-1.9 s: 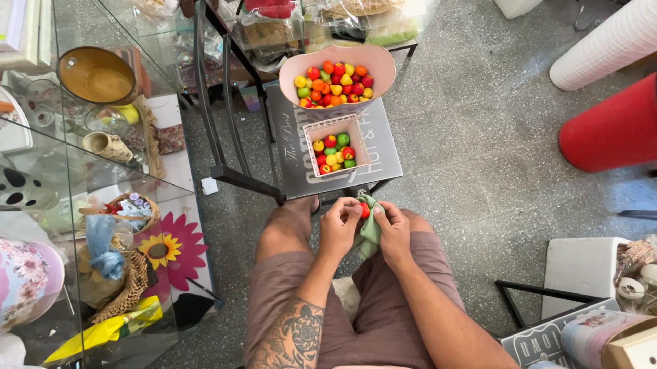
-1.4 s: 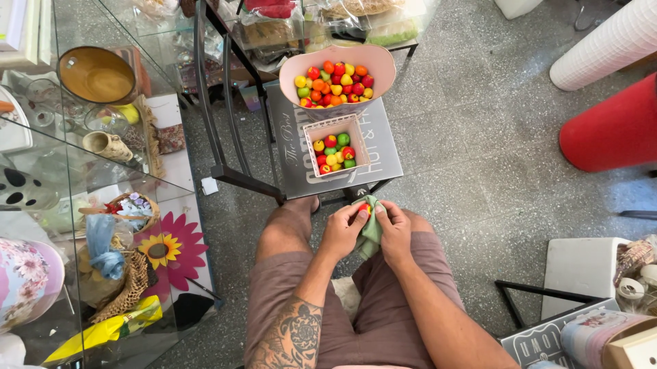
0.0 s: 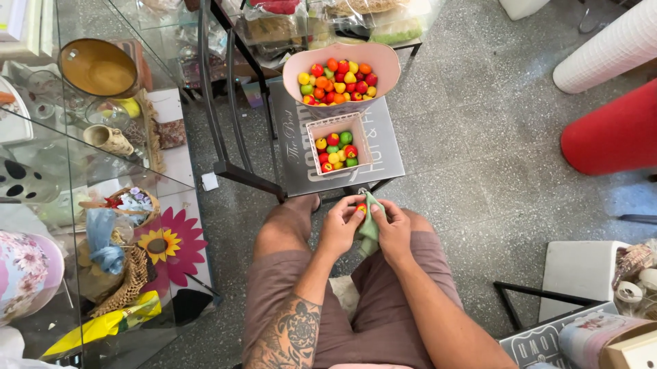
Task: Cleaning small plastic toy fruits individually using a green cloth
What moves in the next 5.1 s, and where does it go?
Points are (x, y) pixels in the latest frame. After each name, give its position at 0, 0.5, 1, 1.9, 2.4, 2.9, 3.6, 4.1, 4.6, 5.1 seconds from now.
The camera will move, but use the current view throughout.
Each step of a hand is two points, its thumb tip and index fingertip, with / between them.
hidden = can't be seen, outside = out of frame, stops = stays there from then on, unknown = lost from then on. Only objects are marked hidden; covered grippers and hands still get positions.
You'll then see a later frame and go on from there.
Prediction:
left hand: (362, 211)/(364, 196) (364, 207)/(363, 206) (360, 204)/(364, 212) (369, 213)/(364, 201) (366, 212)/(366, 197) (365, 213)/(362, 199) (371, 217)/(370, 202) stops
right hand: (372, 206)/(373, 200) (371, 209)/(376, 197) (367, 212)/(369, 204) (381, 200)/(372, 207) (380, 204)/(377, 198) (376, 203)/(373, 195) (387, 201)/(378, 211) stops

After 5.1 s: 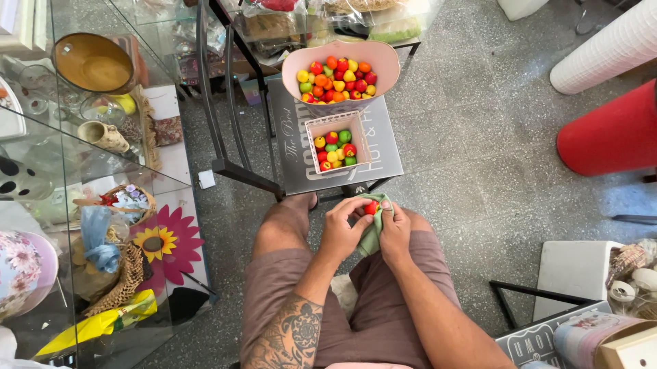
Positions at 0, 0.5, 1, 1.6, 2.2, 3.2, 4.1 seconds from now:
left hand: (373, 215)/(372, 200) (373, 211)/(368, 199) (371, 208)/(371, 202) (374, 214)/(365, 198) (375, 214)/(373, 203) (371, 208)/(368, 202) (354, 201)/(361, 207)
right hand: (389, 200)/(379, 206) (389, 200)/(380, 207) (387, 201)/(379, 209) (388, 201)/(381, 210) (389, 200)/(380, 208) (385, 201)/(376, 209) (369, 207)/(372, 200)

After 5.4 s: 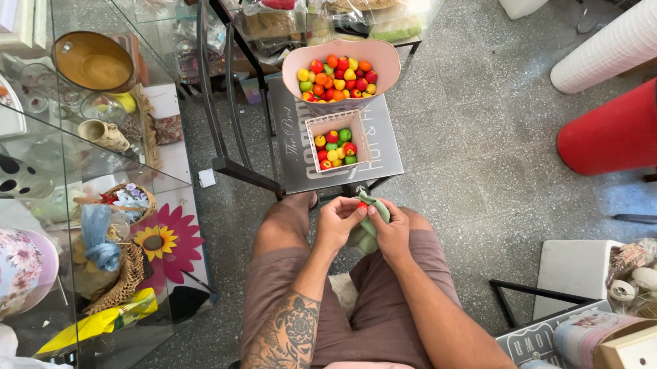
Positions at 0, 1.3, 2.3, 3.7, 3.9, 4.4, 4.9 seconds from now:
small red and yellow toy apple: (362, 206) (365, 208) (369, 208) (375, 214) (368, 210) (363, 212) (367, 205)
left hand: (366, 207)/(360, 202) (367, 217)/(369, 201) (374, 216)/(367, 200) (372, 208)/(376, 207) (364, 203)/(367, 201) (359, 202)/(367, 206) (364, 201)/(368, 197)
right hand: (368, 205)/(372, 197) (376, 207)/(375, 198) (381, 199)/(378, 196) (385, 202)/(384, 201) (376, 202)/(374, 200) (373, 203)/(371, 202) (378, 205)/(379, 200)

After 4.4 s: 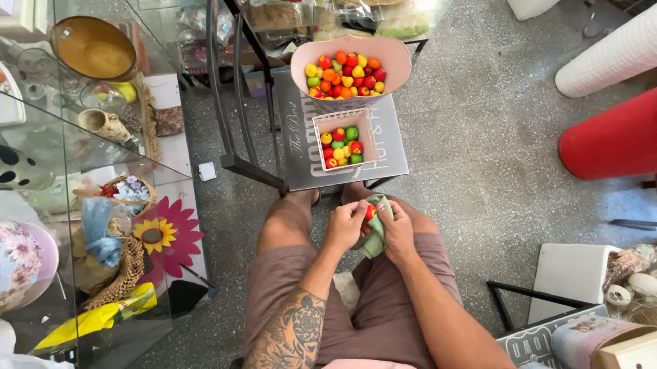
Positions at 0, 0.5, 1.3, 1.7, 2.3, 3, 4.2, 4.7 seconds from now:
left hand: (366, 202)/(373, 207) (371, 201)/(374, 197) (366, 194)/(366, 225) (361, 194)/(363, 226) (374, 203)/(369, 205) (369, 208)/(361, 192) (380, 209)/(372, 197) (373, 205)/(372, 197)

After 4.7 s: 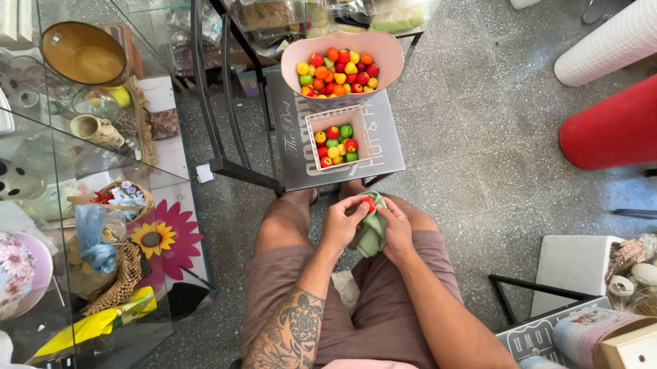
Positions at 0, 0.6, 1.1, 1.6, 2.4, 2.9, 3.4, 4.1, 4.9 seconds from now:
left hand: (369, 203)/(368, 195) (363, 200)/(368, 213) (369, 206)/(369, 201) (361, 198)/(361, 205) (367, 201)/(366, 201) (365, 201)/(364, 197) (365, 201)/(364, 197) (363, 196)/(364, 213) (374, 209)/(364, 195)

